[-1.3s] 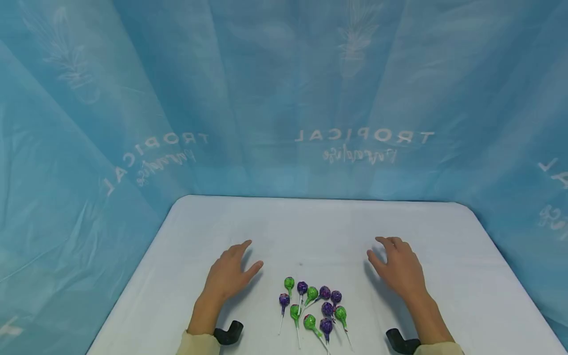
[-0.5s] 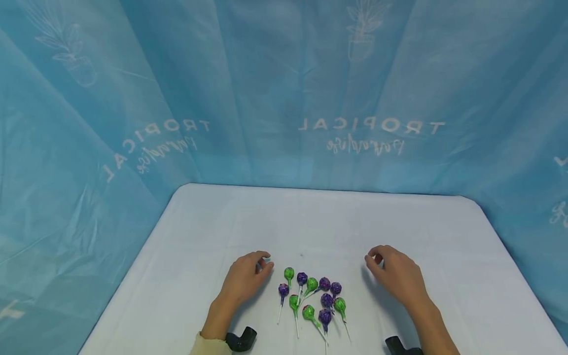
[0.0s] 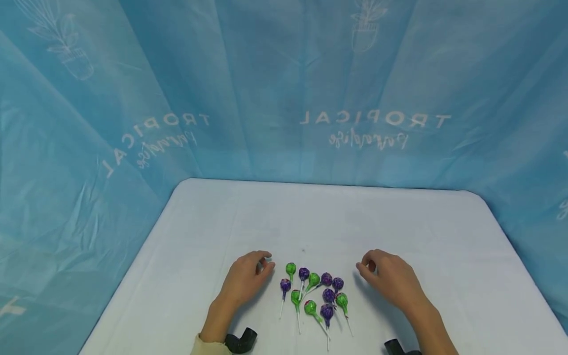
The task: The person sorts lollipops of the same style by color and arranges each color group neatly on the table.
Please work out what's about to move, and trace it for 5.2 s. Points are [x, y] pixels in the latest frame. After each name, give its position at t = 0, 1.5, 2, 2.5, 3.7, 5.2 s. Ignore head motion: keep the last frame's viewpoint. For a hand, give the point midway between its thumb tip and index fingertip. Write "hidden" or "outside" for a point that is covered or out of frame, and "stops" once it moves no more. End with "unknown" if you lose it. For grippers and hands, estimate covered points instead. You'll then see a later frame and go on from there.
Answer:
green lollipop: [342, 302] [342, 302] [342, 302] [342, 297] [354, 278] [368, 240]
left hand: [273, 262] [289, 274] [299, 276] [301, 277] [295, 276] [299, 278]
right hand: [362, 269] [348, 311] [346, 312] [348, 308] [360, 289] [374, 248]

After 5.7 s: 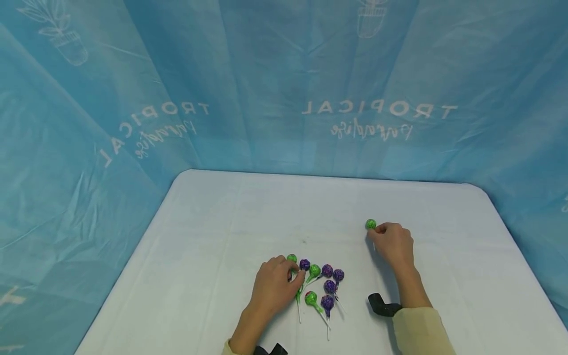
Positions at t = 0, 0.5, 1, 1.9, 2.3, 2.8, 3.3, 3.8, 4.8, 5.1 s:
purple lollipop: [304, 265] [304, 265] [304, 265] [304, 265] [304, 265] [306, 266] [306, 266] [305, 263] [293, 250] [287, 247]
left hand: [302, 273] [304, 274] [303, 273] [304, 274] [305, 273] [302, 279] [305, 274] [303, 270] [292, 256] [286, 253]
right hand: [376, 234] [376, 233] [377, 230] [373, 228] [375, 227] [372, 220] [350, 234] [344, 245] [336, 256] [333, 256]

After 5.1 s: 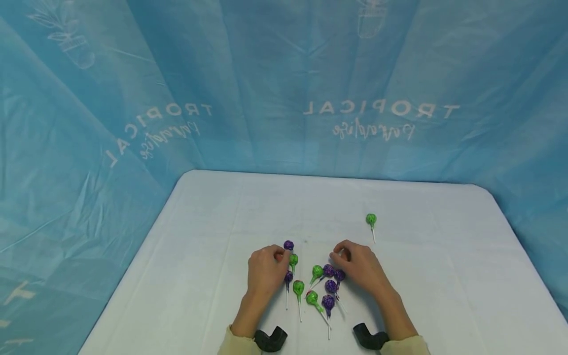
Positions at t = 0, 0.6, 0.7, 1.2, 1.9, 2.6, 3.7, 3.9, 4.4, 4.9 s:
purple lollipop: [288, 247] [279, 238] [278, 238] [270, 232] [265, 223] [263, 214] stops
left hand: [288, 252] [277, 247] [275, 244] [269, 238] [264, 228] [262, 220] stops
right hand: [334, 256] [330, 259] [329, 257] [325, 258] [318, 260] [318, 259] [304, 267] [302, 269] [298, 271] [297, 270]

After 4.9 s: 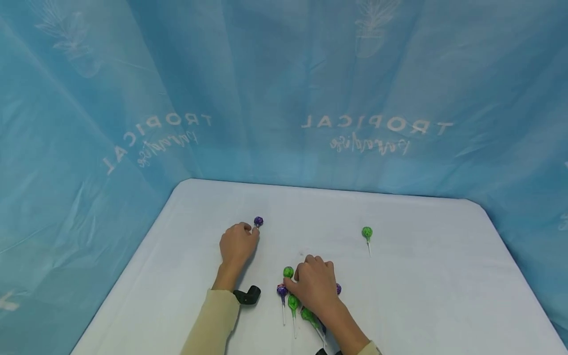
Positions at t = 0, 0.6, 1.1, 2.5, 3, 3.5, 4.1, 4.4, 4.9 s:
green lollipop: [288, 272] [288, 271] [289, 271] [298, 251] [312, 244] [327, 239] [335, 239] [342, 237] [352, 234]
green lollipop: [293, 303] [293, 303] [296, 304] [297, 289] stops
left hand: [254, 229] [252, 231] [250, 233] [256, 239] [256, 241] [258, 243] [264, 249] [265, 253] [270, 260]
right hand: [293, 282] [293, 282] [296, 285] [302, 262] [316, 255] [331, 250] [339, 249] [346, 246] [357, 244]

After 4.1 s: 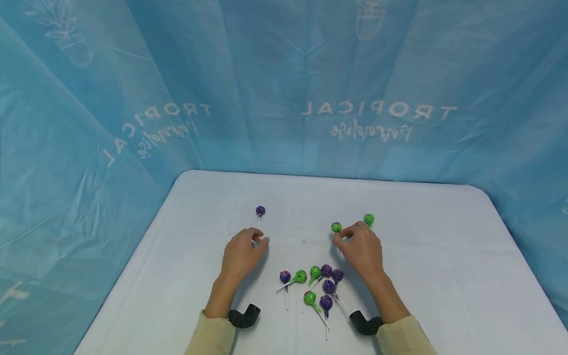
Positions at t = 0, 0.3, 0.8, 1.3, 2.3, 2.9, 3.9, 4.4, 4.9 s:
green lollipop: [336, 228] [343, 225] [353, 223] [365, 222] [380, 218] stops
left hand: [266, 239] [267, 243] [272, 250] [271, 252] [273, 259] [276, 265] [284, 282] [286, 288] [288, 290]
right hand: [341, 238] [348, 235] [358, 233] [370, 230] [386, 228] stops

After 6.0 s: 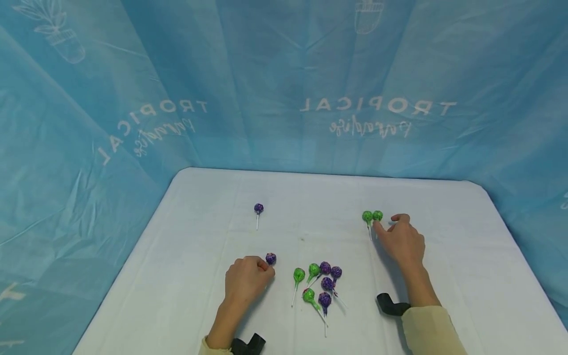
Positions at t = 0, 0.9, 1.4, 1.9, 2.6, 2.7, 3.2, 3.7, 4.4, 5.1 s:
purple lollipop: [271, 259] [262, 250] [258, 246] [252, 242] [251, 234] [251, 234] [249, 229] [247, 226] [248, 218] [249, 214]
left hand: [269, 273] [260, 263] [257, 259] [251, 254] [251, 247] [251, 246] [249, 241] [246, 238] [247, 228] [249, 225]
right hand: [388, 222] [384, 224] [376, 231] [364, 236] [344, 247] [342, 247] [335, 258] [330, 265] [328, 275] [315, 288]

